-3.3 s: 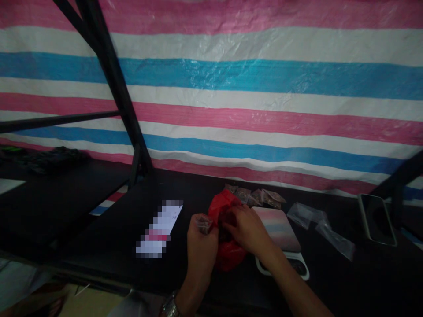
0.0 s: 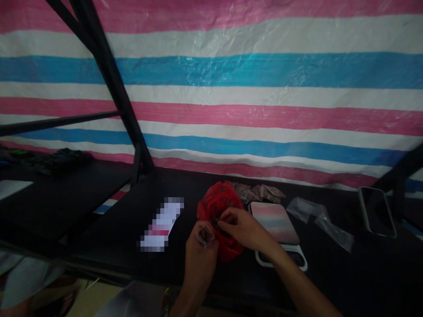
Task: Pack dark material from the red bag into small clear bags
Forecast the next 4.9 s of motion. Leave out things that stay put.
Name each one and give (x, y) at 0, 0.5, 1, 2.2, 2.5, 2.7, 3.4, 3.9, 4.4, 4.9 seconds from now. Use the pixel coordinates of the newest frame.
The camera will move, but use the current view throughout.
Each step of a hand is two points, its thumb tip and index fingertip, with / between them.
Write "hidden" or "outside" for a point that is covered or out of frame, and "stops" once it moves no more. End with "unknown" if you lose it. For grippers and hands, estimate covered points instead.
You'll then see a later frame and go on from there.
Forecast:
small clear zip bag: (206, 236) (209, 234) (209, 231) (207, 230) (211, 228) (209, 229) (205, 226) (202, 223) (193, 227) (219, 214)
small clear plastic scoop cup: hidden (224, 214) (217, 222) (211, 223) (216, 219) (216, 218) (214, 214) (212, 209) hidden hidden
left hand: (214, 243)/(212, 236) (222, 229)/(212, 223) (219, 232)/(216, 225) (218, 227)/(213, 220) (218, 229)/(215, 215) (217, 226)/(218, 212) (220, 222)/(214, 212) (214, 217)/(207, 208) (190, 206)/(188, 208) (208, 206)/(211, 205)
right hand: (218, 223)/(219, 225) (224, 210)/(223, 213) (214, 232)/(209, 218) (217, 227)/(204, 221) (217, 221)/(209, 213) (224, 221)/(203, 214) (224, 212)/(208, 207) (220, 212)/(212, 199) (222, 209)/(216, 206) (227, 198)/(226, 202)

